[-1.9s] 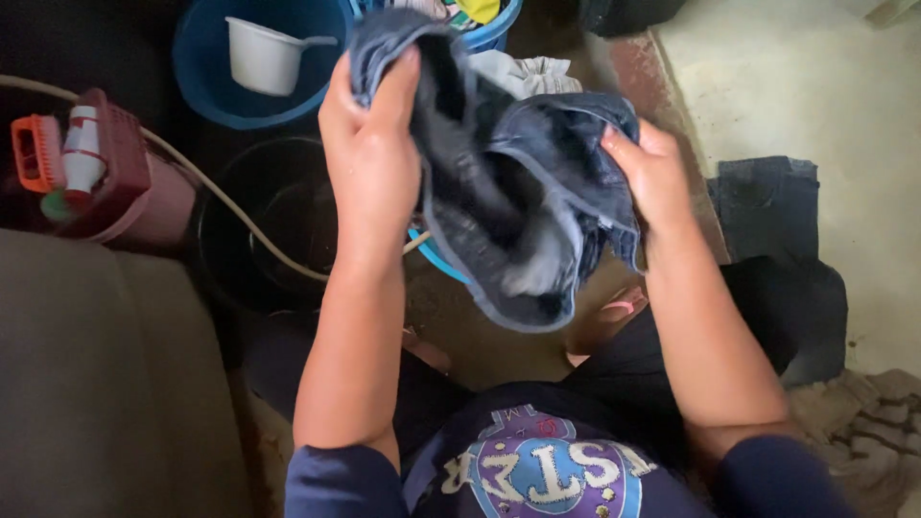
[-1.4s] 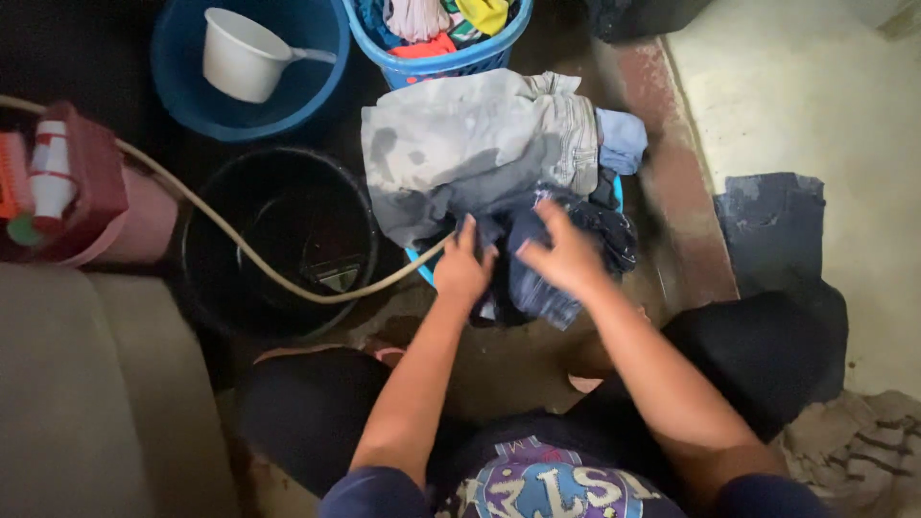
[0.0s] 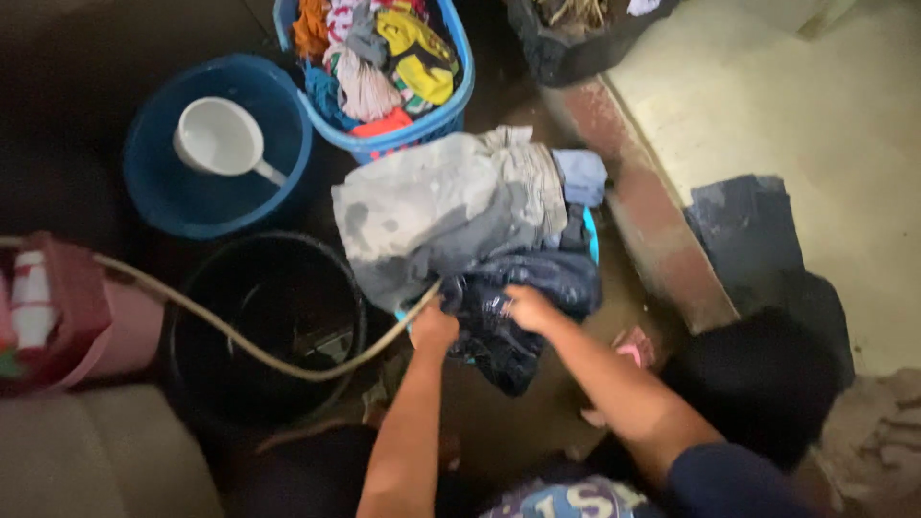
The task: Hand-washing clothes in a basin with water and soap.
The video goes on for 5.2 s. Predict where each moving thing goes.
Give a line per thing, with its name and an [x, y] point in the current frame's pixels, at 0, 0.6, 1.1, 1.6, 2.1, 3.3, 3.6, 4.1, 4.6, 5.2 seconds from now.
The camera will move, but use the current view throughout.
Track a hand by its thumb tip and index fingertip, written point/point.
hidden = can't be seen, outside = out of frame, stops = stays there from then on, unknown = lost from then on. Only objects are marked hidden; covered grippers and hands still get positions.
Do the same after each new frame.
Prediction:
dark blue denim shorts: [511, 309] [472, 264] [485, 320] [486, 288] [500, 288] [425, 214] [488, 175] [475, 225] [464, 261] [490, 289]
left hand: [447, 314]/[440, 296] [342, 220]/[336, 190] [436, 157]/[413, 143] [462, 253]/[453, 244] [474, 291]/[460, 267] [488, 326]/[437, 271] [448, 265]/[429, 249] [366, 207]/[360, 208] [423, 275]/[412, 239] [479, 326]/[460, 284]
right hand: [502, 304]/[502, 291] [562, 201]/[563, 166] unknown

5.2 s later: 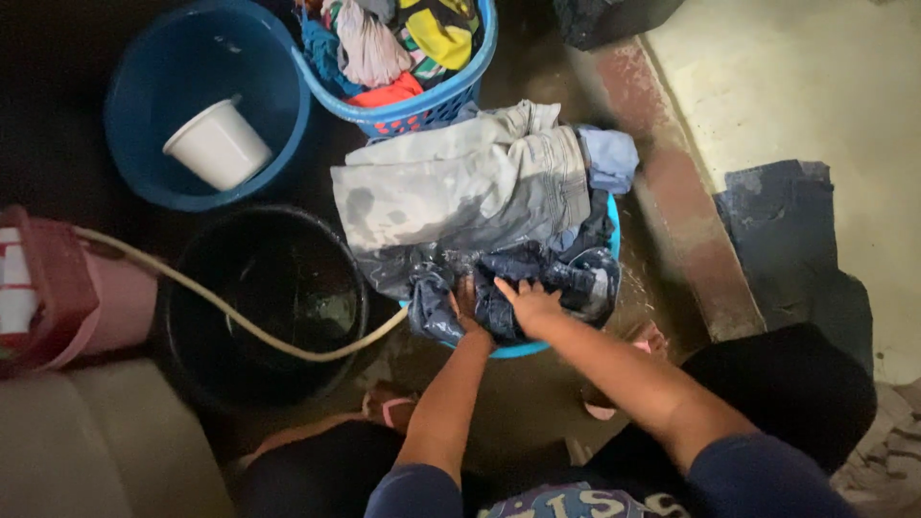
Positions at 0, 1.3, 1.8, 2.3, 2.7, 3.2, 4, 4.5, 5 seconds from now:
dark blue denim shorts: [511, 292] [498, 238] [552, 250] [535, 269] [517, 273] [513, 279] [487, 283] [357, 284] [342, 281]
beige water hose: [194, 286] [194, 286] [194, 286] [194, 286] [194, 286] [194, 286] [194, 286] [216, 291] [234, 290]
left hand: [497, 328]/[479, 284] [480, 306]/[434, 254] [388, 236]/[413, 225] [471, 254]/[480, 254] [438, 275]/[461, 259] [440, 275]/[457, 264] [368, 320]/[369, 311] [300, 332]/[291, 338] [302, 334]/[298, 335]
right hand: [529, 316]/[494, 277] [576, 295]/[562, 223] [692, 221]/[667, 210] [597, 238]/[554, 263] [604, 227]/[553, 223] [606, 229]/[557, 207] [574, 240]/[534, 222] [407, 248]/[404, 245] [368, 330]/[386, 304]

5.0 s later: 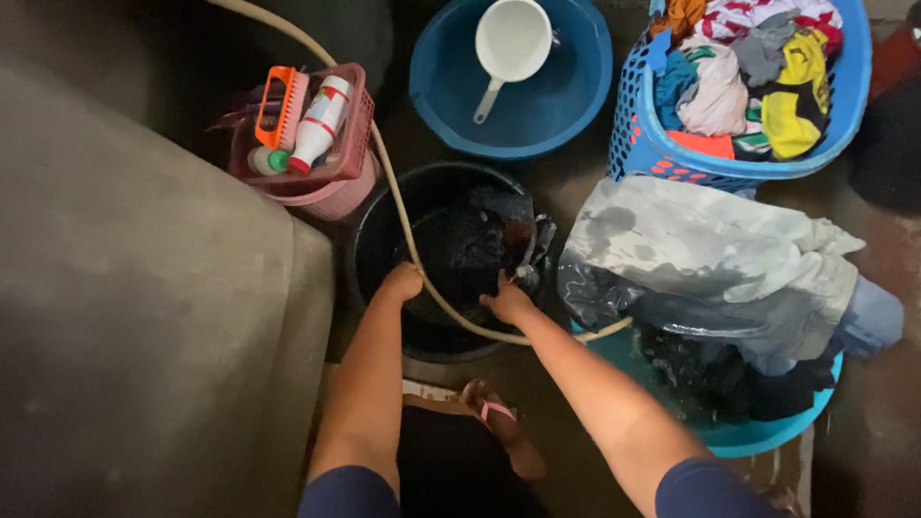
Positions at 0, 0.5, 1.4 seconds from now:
left hand: [419, 270]/[411, 269] [396, 218]/[387, 215] [416, 229]/[408, 225]
right hand: [479, 296]/[501, 281] [465, 327]/[466, 319] [491, 349]/[484, 329]

